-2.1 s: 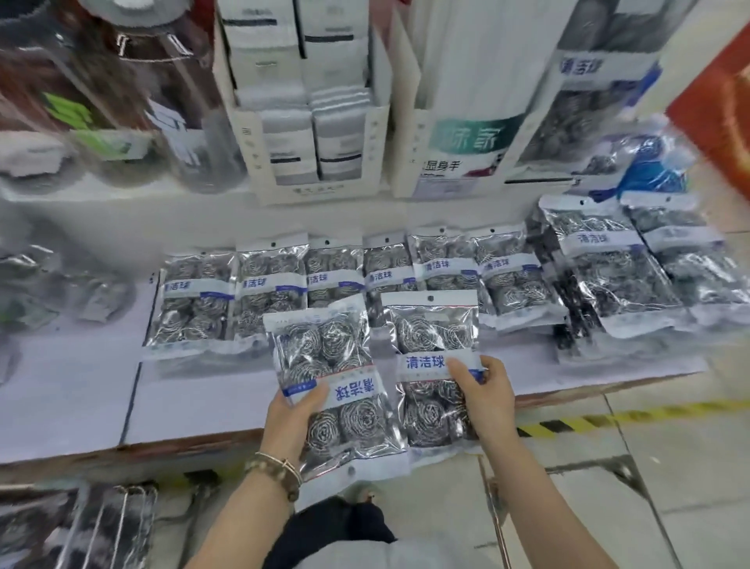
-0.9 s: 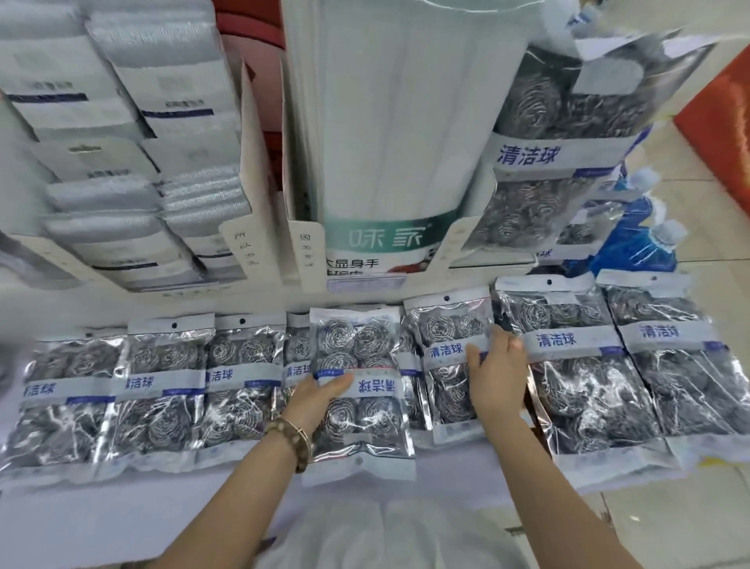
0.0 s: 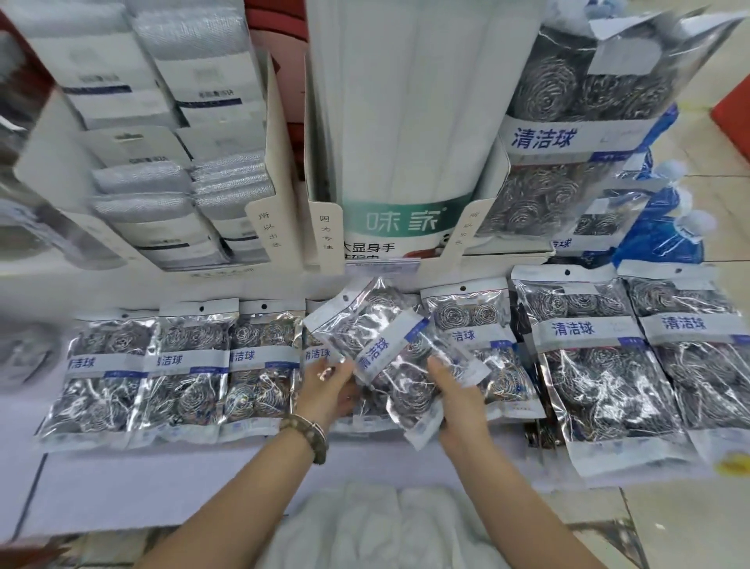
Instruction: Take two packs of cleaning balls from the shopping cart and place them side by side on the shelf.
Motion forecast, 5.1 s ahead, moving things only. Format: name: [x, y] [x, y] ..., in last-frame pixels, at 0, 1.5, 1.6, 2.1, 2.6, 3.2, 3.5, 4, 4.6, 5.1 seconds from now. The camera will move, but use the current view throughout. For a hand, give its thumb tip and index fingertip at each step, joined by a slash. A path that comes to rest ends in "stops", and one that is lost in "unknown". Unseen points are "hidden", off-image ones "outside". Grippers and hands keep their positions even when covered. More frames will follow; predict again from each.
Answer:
left hand: [358, 360]/[347, 360] [430, 360]/[410, 320] [415, 357]/[401, 325] [112, 531]/[112, 498] outside outside outside outside outside outside
right hand: [422, 364]/[429, 372] [452, 356]/[464, 325] [446, 358]/[455, 323] [171, 482]/[163, 437] outside outside outside outside outside outside

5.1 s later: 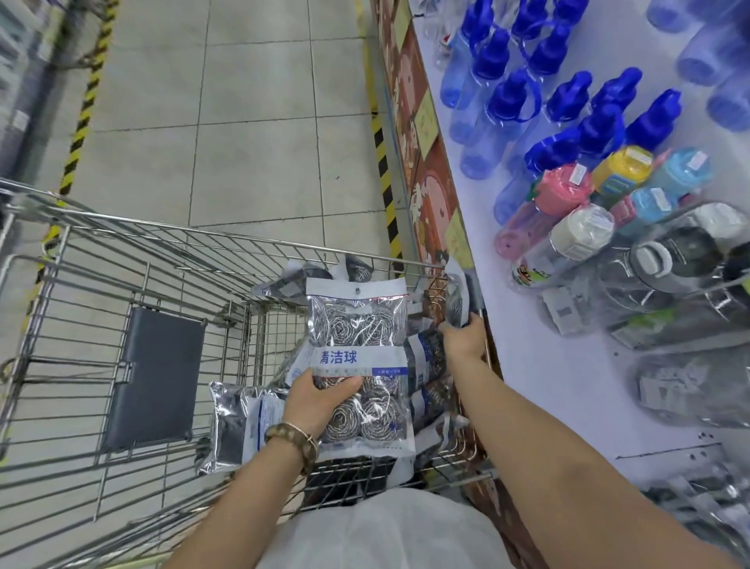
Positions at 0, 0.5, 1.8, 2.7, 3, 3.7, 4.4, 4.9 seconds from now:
silver pack of steel cleaning balls: [357, 364] [347, 360] outside outside outside outside outside outside
silver pack of steel cleaning balls: [456, 299] [480, 312] outside outside outside outside outside outside
left hand: [361, 375]/[348, 368] [353, 375]/[338, 369] outside outside outside outside outside outside
right hand: [441, 326]/[457, 316] [471, 327]/[488, 325] outside outside outside outside outside outside

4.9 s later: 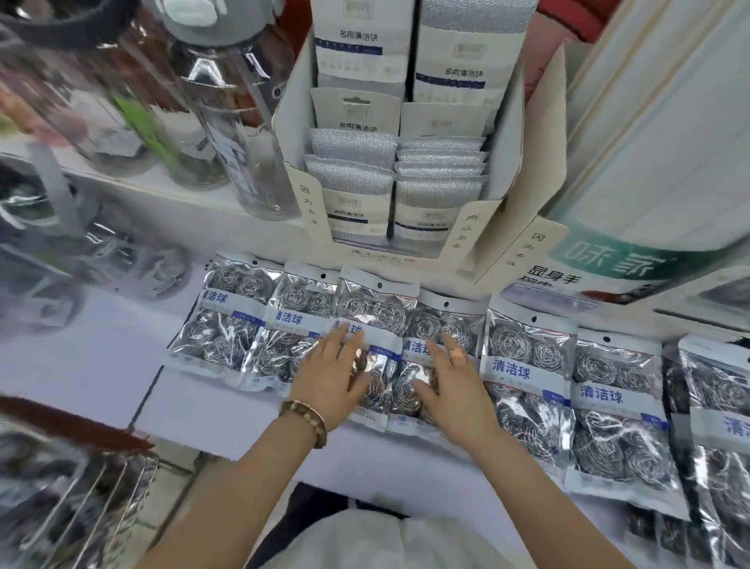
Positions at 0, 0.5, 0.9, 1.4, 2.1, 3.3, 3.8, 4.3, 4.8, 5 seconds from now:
left hand: [368, 366]/[360, 324] [217, 420]/[211, 387] outside outside outside outside outside outside outside outside
right hand: [410, 374]/[426, 330] [285, 399]/[285, 351] [64, 503]/[64, 450] outside outside outside outside outside outside outside

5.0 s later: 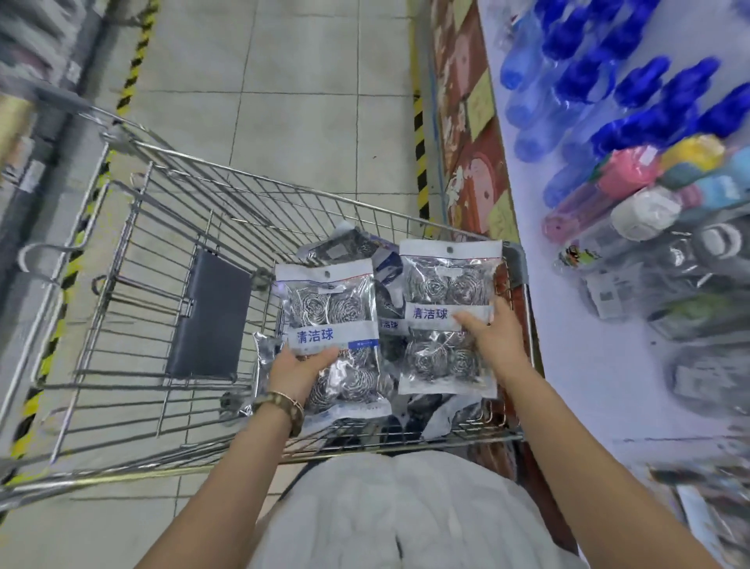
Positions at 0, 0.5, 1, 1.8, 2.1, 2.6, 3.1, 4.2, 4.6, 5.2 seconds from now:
silver pack of steel cleaning balls: [333, 340] [357, 344] [484, 434] outside outside outside outside stops
silver pack of steel cleaning balls: [448, 317] [462, 399] outside outside outside outside outside stops
left hand: [340, 347]/[323, 347] [360, 347]/[336, 338] [483, 426]/[471, 409] outside outside outside outside outside outside [531, 505]/[524, 463]
right hand: [460, 311]/[483, 294] [496, 382]/[515, 370] [617, 552]/[653, 551] outside outside outside outside outside outside [618, 536]/[619, 490]

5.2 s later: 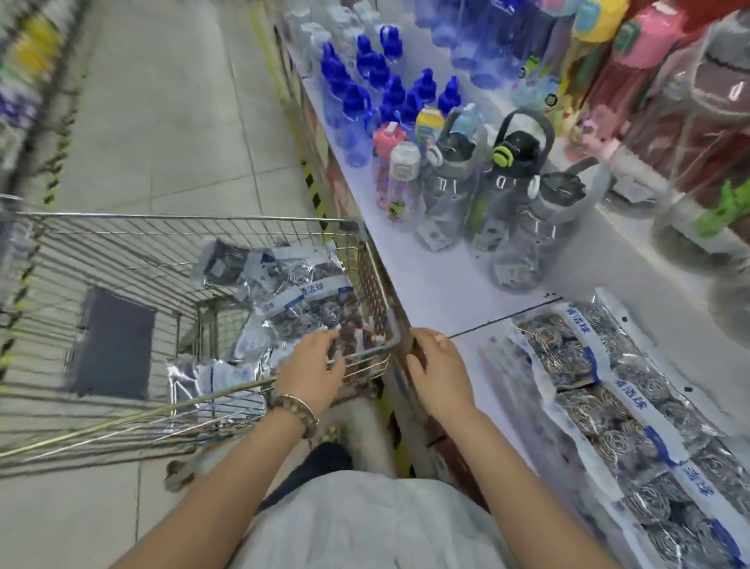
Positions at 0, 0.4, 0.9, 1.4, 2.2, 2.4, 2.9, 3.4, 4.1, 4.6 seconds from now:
silver pack of steel cleaning balls: [287, 305] [287, 305] [287, 305] [281, 312] [227, 337] [230, 335] [244, 344] [208, 318] [256, 300] [347, 371]
silver pack of steel cleaning balls: [326, 291] [326, 291] [326, 291] [326, 291] [326, 291] [326, 291] [330, 301] [304, 291] [324, 327] [410, 436]
left hand: [342, 350]/[338, 328] [269, 333]/[271, 318] [229, 317]/[231, 305] [232, 327]/[234, 322] [219, 331]/[212, 332] [227, 329]/[219, 333] [240, 333]/[236, 345] [205, 307]/[200, 313] [245, 293]/[242, 295] [341, 361]/[340, 350]
right hand: [412, 352]/[411, 325] [337, 325]/[336, 305] [293, 307]/[303, 290] [289, 306]/[295, 307] [244, 325]/[248, 327] [288, 319]/[292, 318] [340, 331]/[333, 336] [295, 277]/[302, 282] [313, 308]/[326, 324] [421, 434]/[418, 437]

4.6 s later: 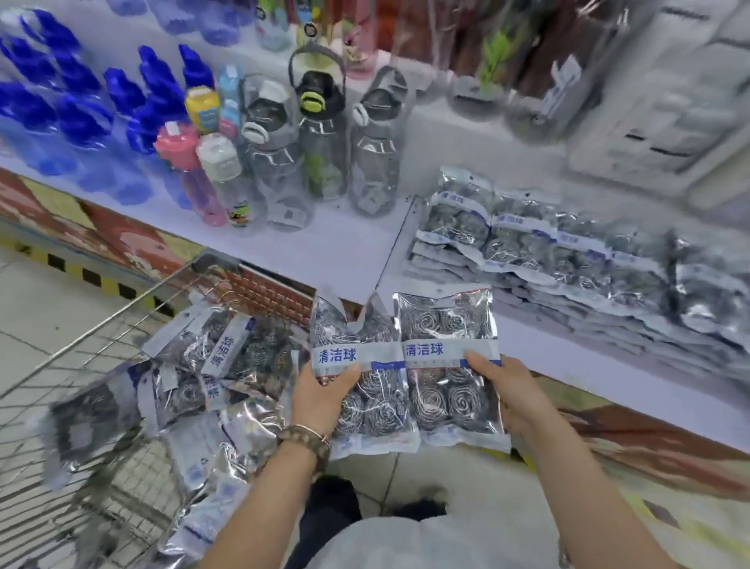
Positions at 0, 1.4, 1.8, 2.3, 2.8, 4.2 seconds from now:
silver pack of steel cleaning balls: [361, 370] outside outside outside outside [744, 292]
silver pack of steel cleaning balls: [451, 361] outside outside outside outside outside
left hand: [359, 364]/[346, 359] [744, 293]/[725, 289] outside/[747, 275] outside outside outside/[719, 267]
right hand: [463, 350]/[459, 355] outside outside outside outside outside

